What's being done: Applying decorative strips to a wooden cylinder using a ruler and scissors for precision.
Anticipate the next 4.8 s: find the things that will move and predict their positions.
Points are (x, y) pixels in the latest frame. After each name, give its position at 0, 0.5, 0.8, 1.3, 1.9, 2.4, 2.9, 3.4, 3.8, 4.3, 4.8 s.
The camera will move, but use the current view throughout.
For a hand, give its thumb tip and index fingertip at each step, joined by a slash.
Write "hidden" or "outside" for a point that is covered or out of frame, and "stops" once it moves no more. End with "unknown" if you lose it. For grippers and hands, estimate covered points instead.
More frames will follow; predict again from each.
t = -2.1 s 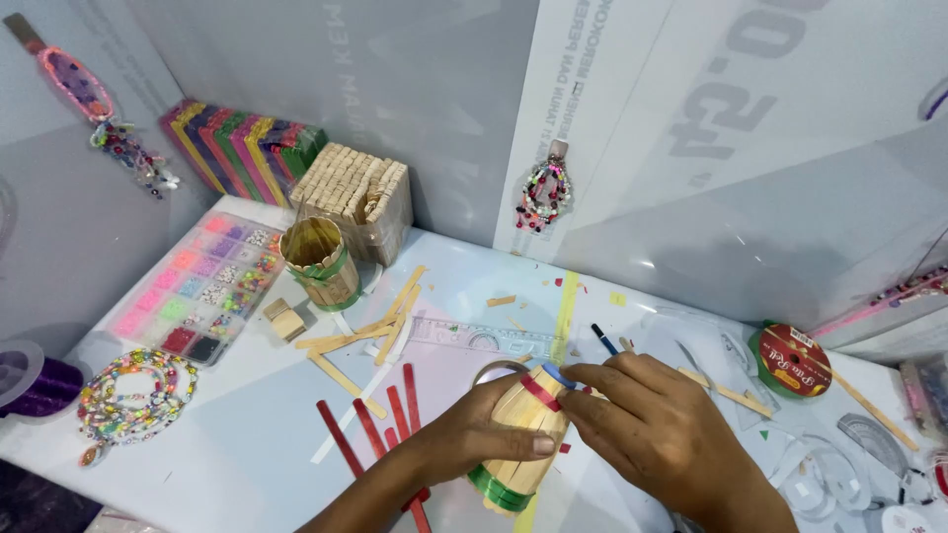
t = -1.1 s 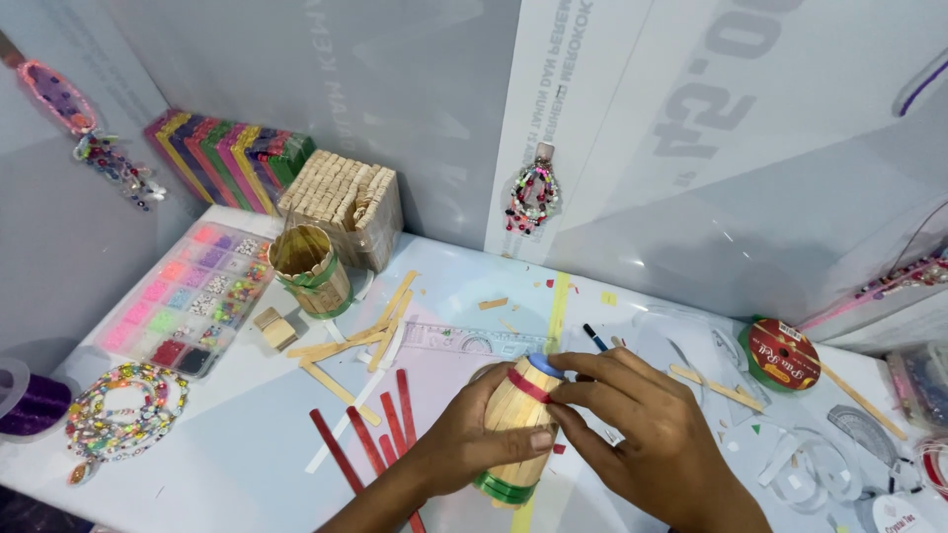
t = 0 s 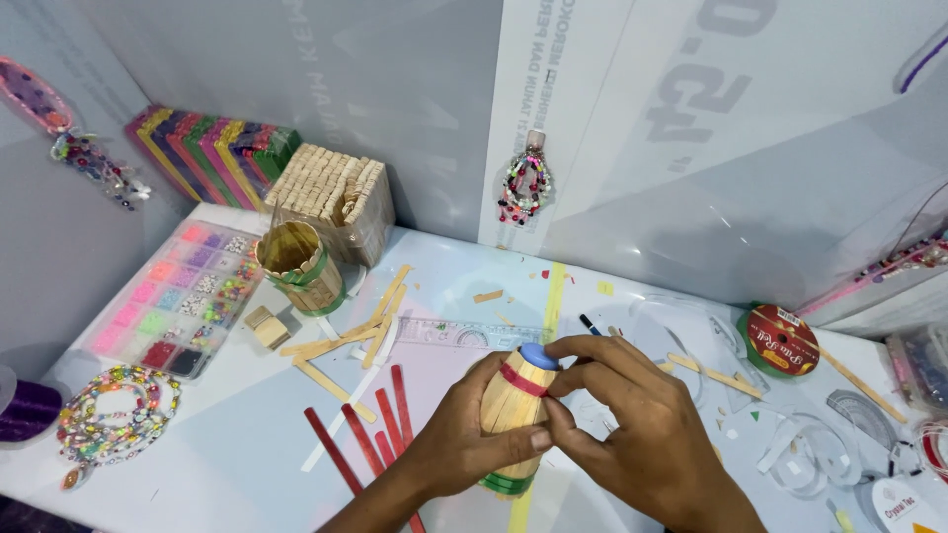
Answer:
wooden stick cylinder with blue cap and green band: (515, 420) (515, 418) (514, 416) (496, 414) (503, 422) (506, 427) (506, 428) (507, 428) (506, 421) (502, 416) (509, 425)
small red stick piece: hidden hidden (542, 394) (547, 414) (562, 400) hidden hidden hidden (559, 443) stops
left hand: (549, 435)/(544, 382) (548, 434)/(544, 378) (526, 400)/(555, 367) (503, 366)/(536, 393) (517, 388)/(539, 380) (519, 390)/(553, 374) (520, 394)/(550, 382) (520, 394)/(550, 380) (526, 391)/(551, 359) (521, 388)/(546, 367) (533, 397)/(553, 375)
right hand: (547, 402)/(556, 394) (547, 400)/(560, 400) (544, 400)/(556, 403) (561, 421)/(566, 429) (556, 406)/(551, 401) (546, 398)/(540, 393) (552, 398)/(546, 390) (554, 397)/(543, 389) (564, 442)/(569, 449) (541, 399)/(537, 384) (544, 395)/(542, 381)

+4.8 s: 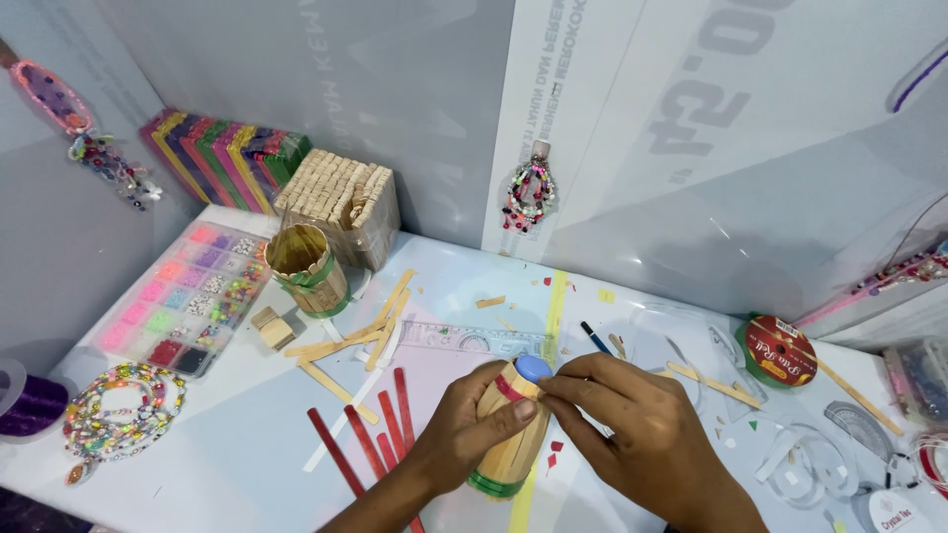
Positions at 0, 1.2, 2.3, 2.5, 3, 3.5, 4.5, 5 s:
wooden stick cylinder with blue cap and green band: (511, 426) (514, 434) (506, 417) (505, 412) (521, 425) (528, 421) stops
utility knife with yellow slider: hidden hidden (681, 488) (688, 493) (723, 466) (607, 473) (600, 473) (608, 468)
left hand: (535, 399)/(555, 378) (540, 402)/(559, 385) (516, 386)/(543, 361) (514, 381)/(538, 356) (537, 412)/(558, 382) (553, 433)/(545, 392) (557, 441)/(548, 397) (568, 450)/(551, 400)
right hand: (546, 397)/(544, 383) (553, 400)/(551, 393) (688, 493)/(685, 493) (701, 506)/(698, 491) (705, 469)/(704, 449) (590, 470)/(573, 454) (579, 468)/(559, 459) (578, 455)/(578, 469)

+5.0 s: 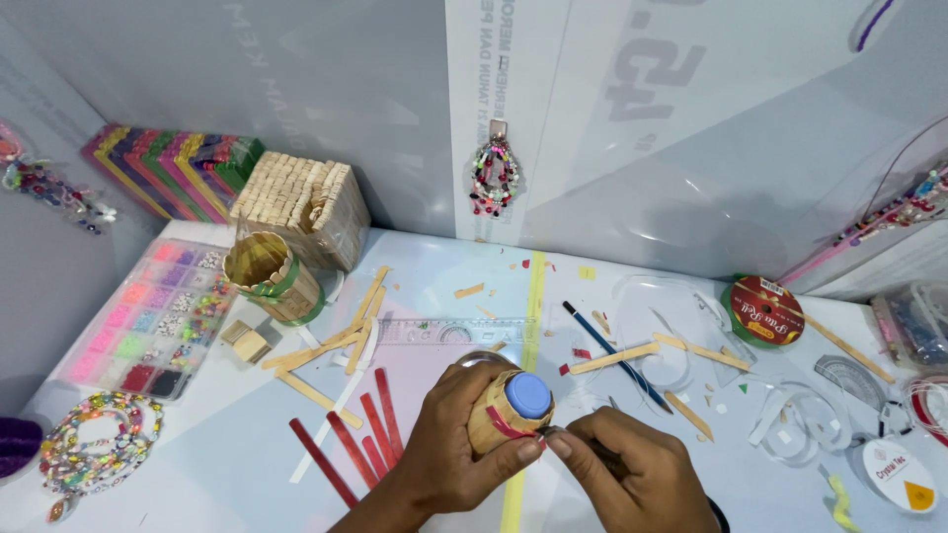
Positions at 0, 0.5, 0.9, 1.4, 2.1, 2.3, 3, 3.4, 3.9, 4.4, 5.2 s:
wooden stick cylinder with blue cap and green band: (507, 416) (510, 418) (516, 423) (515, 419) (502, 419) (500, 424) (509, 413) (513, 414) (514, 418) (522, 436) (495, 428)
utility knife with yellow slider: (590, 452) (593, 447) (597, 445) (605, 445) hidden hidden (577, 452) (578, 449) (577, 450) (586, 461) (612, 440)
left hand: (540, 441)/(525, 390) (544, 446)/(527, 401) (553, 459)/(528, 399) (555, 451)/(525, 395) (554, 496)/(507, 372) (555, 502)/(502, 377) (553, 447)/(513, 378) (542, 444)/(514, 383) (558, 448)/(516, 388) (563, 515)/(543, 409) (477, 364)/(535, 373)
right hand: (558, 442)/(561, 455) (557, 446)/(566, 444) (551, 441)/(587, 451) (562, 434)/(601, 464) outside/(555, 512) outside/(557, 522) (560, 457)/(576, 455) (553, 453)/(572, 451) (554, 452)/(566, 447) (568, 474)/(585, 457) (596, 446)/(601, 438)

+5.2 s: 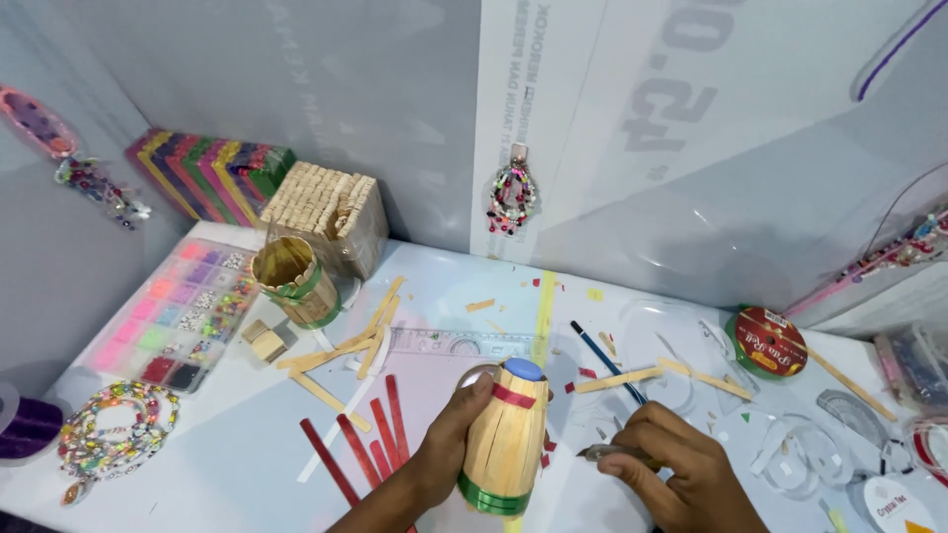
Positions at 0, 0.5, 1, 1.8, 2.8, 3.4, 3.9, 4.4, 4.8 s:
wooden stick cylinder with blue cap and green band: (505, 437) (498, 425) (494, 411) (496, 403) (524, 440) stops
utility knife with yellow slider: (619, 455) hidden hidden outside stops
small red stick piece: (550, 446) (550, 446) (550, 446) (549, 447) (572, 423) (566, 424) stops
left hand: (491, 373)/(545, 386) (472, 357)/(533, 382) (511, 410)/(510, 350) (506, 403)/(503, 344) (541, 458)/(548, 411) (543, 453)/(558, 414) (546, 460)/(563, 408) stops

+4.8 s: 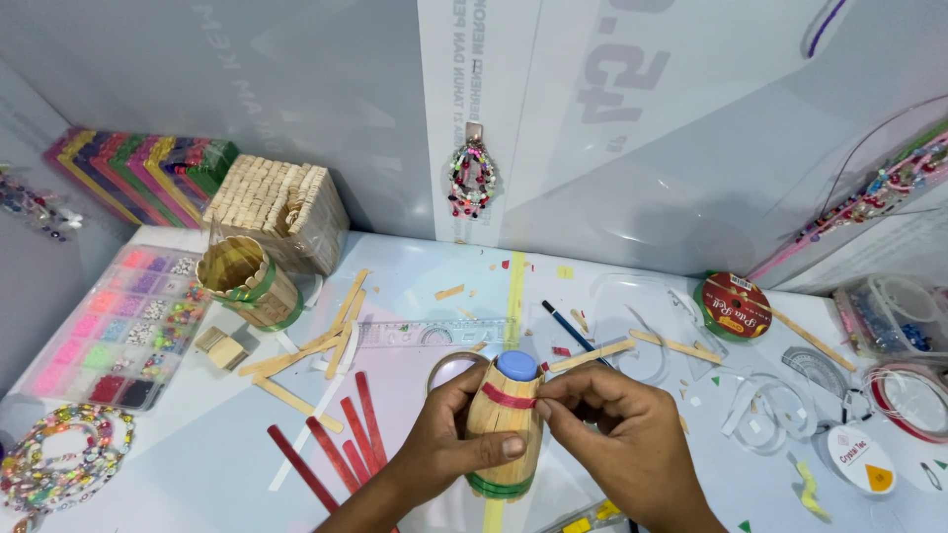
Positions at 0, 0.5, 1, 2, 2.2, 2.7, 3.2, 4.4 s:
wooden stick cylinder with blue cap and green band: (504, 426) (504, 426) (501, 425) (499, 434) (498, 437) (495, 437) (487, 431) (440, 380)
left hand: (522, 440)/(536, 386) (523, 441)/(534, 388) (512, 433)/(533, 389) (499, 435)/(533, 391) (497, 439)/(533, 401) (494, 435)/(531, 399) (485, 424)/(523, 387) (426, 375)/(464, 325)
right hand: (541, 405)/(536, 396) (540, 405)/(536, 397) (541, 404)/(537, 389) (551, 390)/(543, 370) (556, 387)/(539, 369) (538, 407)/(529, 390) (536, 404)/(531, 382) (563, 381)/(557, 368)

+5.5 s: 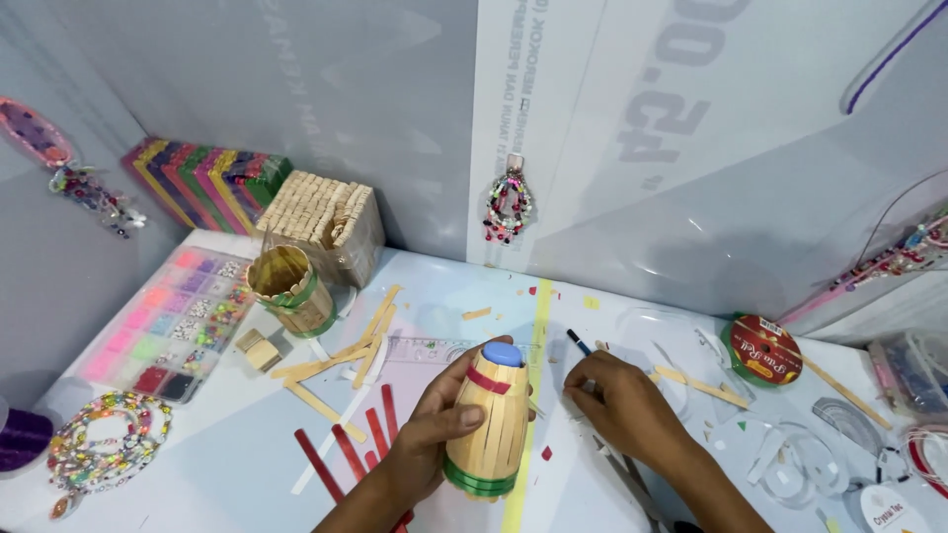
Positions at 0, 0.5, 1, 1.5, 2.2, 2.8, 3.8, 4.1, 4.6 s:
wooden stick cylinder with blue cap and green band: (489, 420) (500, 424) (500, 407) (508, 417) (512, 418) (512, 418) (514, 422) stops
small red stick piece: hidden (566, 381) (557, 382) (545, 390) (543, 393) stops
left hand: (481, 414)/(512, 352) (501, 424)/(513, 342) (528, 417)/(491, 333) (516, 424)/(502, 335) (518, 428)/(505, 338) (516, 429)/(504, 337) (521, 433)/(506, 339) stops
right hand: (572, 392)/(569, 396) (574, 386)/(569, 379) (566, 385)/(560, 379) (553, 392)/(547, 383) (546, 392)/(543, 389) (547, 395)/(544, 390) (546, 393)/(542, 389) (545, 396)/(550, 394) (543, 397)/(552, 396)

